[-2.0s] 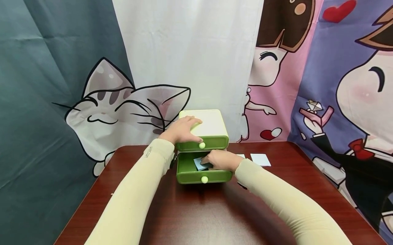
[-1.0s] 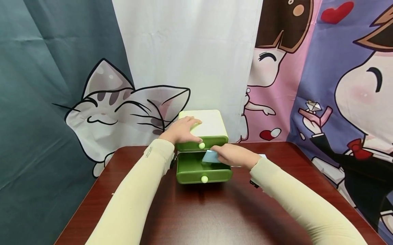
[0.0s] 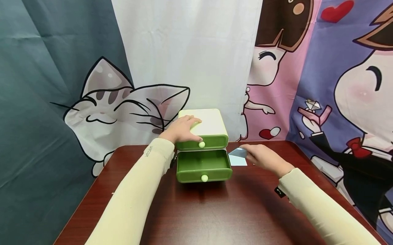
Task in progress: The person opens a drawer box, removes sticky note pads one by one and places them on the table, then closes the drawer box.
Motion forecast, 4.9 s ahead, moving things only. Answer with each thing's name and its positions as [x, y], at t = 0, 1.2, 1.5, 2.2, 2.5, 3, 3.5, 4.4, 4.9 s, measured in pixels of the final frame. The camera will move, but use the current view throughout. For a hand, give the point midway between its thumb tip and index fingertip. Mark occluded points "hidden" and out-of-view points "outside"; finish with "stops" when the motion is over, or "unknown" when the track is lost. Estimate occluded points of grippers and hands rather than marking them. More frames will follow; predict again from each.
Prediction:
light blue sticky note pad: [238, 152] [242, 184] [242, 180] [241, 179] [241, 179] [241, 179] [241, 180] [244, 178] [244, 178]
right hand: [244, 154] [244, 191] [245, 187] [244, 186] [244, 187] [244, 186] [242, 185] [207, 179] [203, 184]

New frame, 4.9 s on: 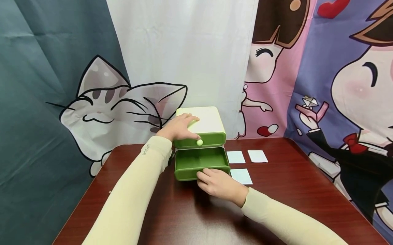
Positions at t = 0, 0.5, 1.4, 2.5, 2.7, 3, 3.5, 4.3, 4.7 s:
green drawer with round knob: [201, 167] [201, 162] [200, 155] stops
right hand: [201, 182] [200, 174] [200, 164] [201, 164] [201, 166] [200, 171] [200, 167] [200, 169] [201, 173]

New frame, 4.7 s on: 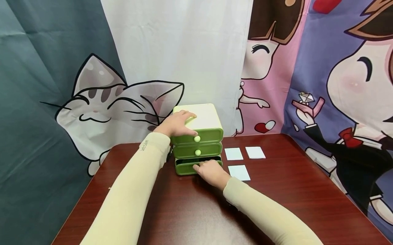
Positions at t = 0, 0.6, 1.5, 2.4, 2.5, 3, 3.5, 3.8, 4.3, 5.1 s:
light blue sticky note pad: hidden [189, 170] [189, 170] [189, 170] [189, 170] [189, 173] [188, 173] [187, 172] [189, 171] [221, 157]
green drawer with round knob: [198, 167] [199, 169] [199, 173] stops
right hand: [199, 170] [200, 176] [202, 184] [194, 181] [193, 175] [189, 174] [190, 175] [191, 175] [196, 171] [228, 157]

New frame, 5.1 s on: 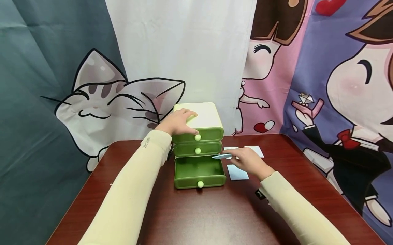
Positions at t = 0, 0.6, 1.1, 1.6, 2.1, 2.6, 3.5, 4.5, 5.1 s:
light blue sticky note pad: [223, 156] [247, 156] [257, 162] [259, 169] [259, 171] [260, 171] hidden [262, 171] [262, 171]
right hand: [228, 156] [253, 156] [265, 162] [263, 176] [260, 179] [261, 178] [235, 166] [198, 196] [197, 190]

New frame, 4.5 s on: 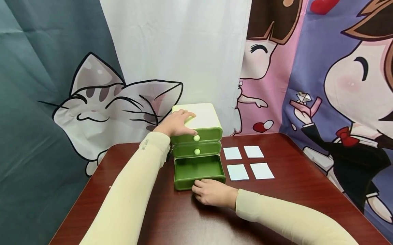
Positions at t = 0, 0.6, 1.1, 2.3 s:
green drawer with round knob: [200, 175] [199, 173] [198, 168] [197, 162]
right hand: [197, 197] [197, 191] [196, 181] [197, 172]

